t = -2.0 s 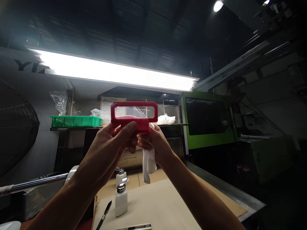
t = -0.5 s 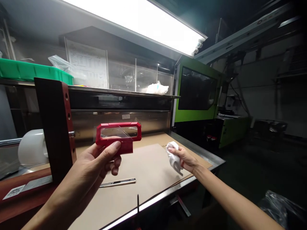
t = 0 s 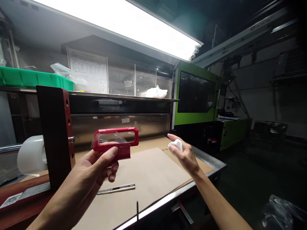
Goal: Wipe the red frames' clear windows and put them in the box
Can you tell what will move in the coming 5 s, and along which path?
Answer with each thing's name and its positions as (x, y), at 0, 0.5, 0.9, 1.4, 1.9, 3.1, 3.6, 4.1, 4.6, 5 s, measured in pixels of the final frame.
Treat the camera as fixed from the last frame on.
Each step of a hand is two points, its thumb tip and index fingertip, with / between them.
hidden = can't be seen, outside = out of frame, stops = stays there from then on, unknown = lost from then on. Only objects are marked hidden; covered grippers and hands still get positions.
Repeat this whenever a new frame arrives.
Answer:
red frame with clear window: (116, 142) (76, 146) (33, 151) (34, 150) (44, 131) (134, 45) (125, 46) (127, 43) (122, 45) (118, 46)
white wiping cloth: (176, 146) (115, 152) (107, 158) (108, 155) (121, 134) (203, 66) (194, 72) (187, 74) (182, 75) (178, 78)
right hand: (169, 144)/(168, 146) (114, 156)/(116, 161) (108, 164)/(111, 160) (109, 163)/(112, 159) (118, 138)/(118, 139) (202, 73)/(188, 55) (199, 72)/(181, 67) (198, 70)/(177, 61) (193, 71)/(171, 63) (189, 76)/(168, 75)

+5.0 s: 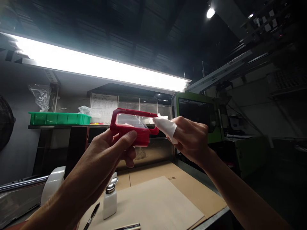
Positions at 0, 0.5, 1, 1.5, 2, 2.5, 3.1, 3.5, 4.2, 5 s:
red frame with clear window: (134, 125) (135, 126) (137, 109) (137, 109) (138, 111) (135, 111) (133, 113) (133, 116) (133, 119) (136, 120)
white wiping cloth: (166, 127) (167, 128) (182, 120) (170, 124) (167, 120) (176, 112) (171, 124) (167, 123) (167, 124) (175, 163)
left hand: (141, 128)/(140, 138) (141, 130)/(140, 140) (145, 115)/(141, 121) (143, 117)/(141, 122) (144, 118)/(143, 123) (141, 118)/(139, 122) (141, 121)/(138, 126) (139, 125)/(136, 131) (140, 127)/(138, 133) (141, 126)/(140, 132)
right hand: (172, 126)/(160, 126) (172, 126)/(161, 126) (182, 121)/(171, 119) (176, 119)/(159, 118) (172, 116)/(158, 116) (178, 116)/(168, 111) (175, 123)/(162, 121) (169, 123)/(163, 124) (170, 125)/(162, 126) (163, 116)/(168, 132)

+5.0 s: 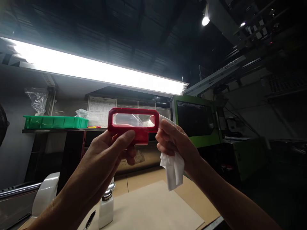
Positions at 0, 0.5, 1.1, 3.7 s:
red frame with clear window: (133, 124) (132, 125) (127, 127) hidden
white wiping cloth: (173, 167) (157, 175) (146, 178) hidden
left hand: (139, 130)/(137, 136) (137, 130)/(138, 133) (132, 133)/(132, 134) unknown
right hand: (161, 120)/(166, 136) (155, 124)/(149, 124) (149, 125)/(148, 132) unknown

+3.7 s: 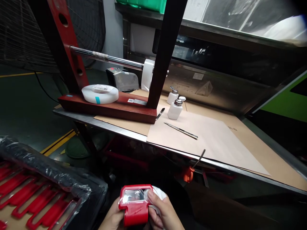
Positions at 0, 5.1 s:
white wiping cloth: (159, 195) outside
left hand: (136, 207)/(135, 193) outside
right hand: (150, 189)/(145, 202) outside

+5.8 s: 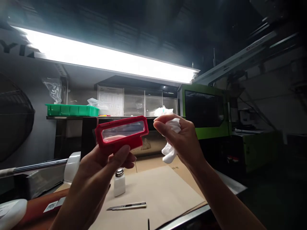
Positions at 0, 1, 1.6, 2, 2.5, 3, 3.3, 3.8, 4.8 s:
red frame with clear window: (122, 134) (124, 135) (122, 138) (114, 141) (111, 145) (114, 137) (126, 116) (128, 100) (128, 103)
white wiping cloth: (171, 141) (163, 132) (144, 158) (152, 146) (145, 146) (144, 156) (141, 157) (146, 142) (144, 143)
left hand: (131, 148)/(129, 143) (131, 147)/(129, 141) (130, 150)/(129, 141) (120, 150)/(120, 148) (115, 158)/(114, 155) (117, 150)/(119, 142) (128, 127)/(129, 123) (129, 111)/(130, 106) (127, 115)/(131, 106)
right hand: (153, 128)/(155, 125) (144, 129)/(146, 131) (135, 153)/(131, 151) (136, 143)/(136, 145) (129, 127)/(130, 136) (131, 126)/(132, 133) (133, 121)/(142, 131) (129, 114)/(143, 121) (125, 120)/(138, 123)

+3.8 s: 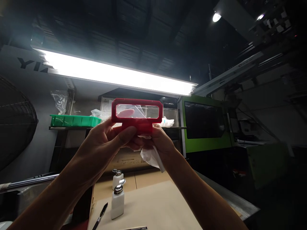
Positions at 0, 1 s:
right hand: (137, 129)/(148, 134) (132, 134)/(144, 137)

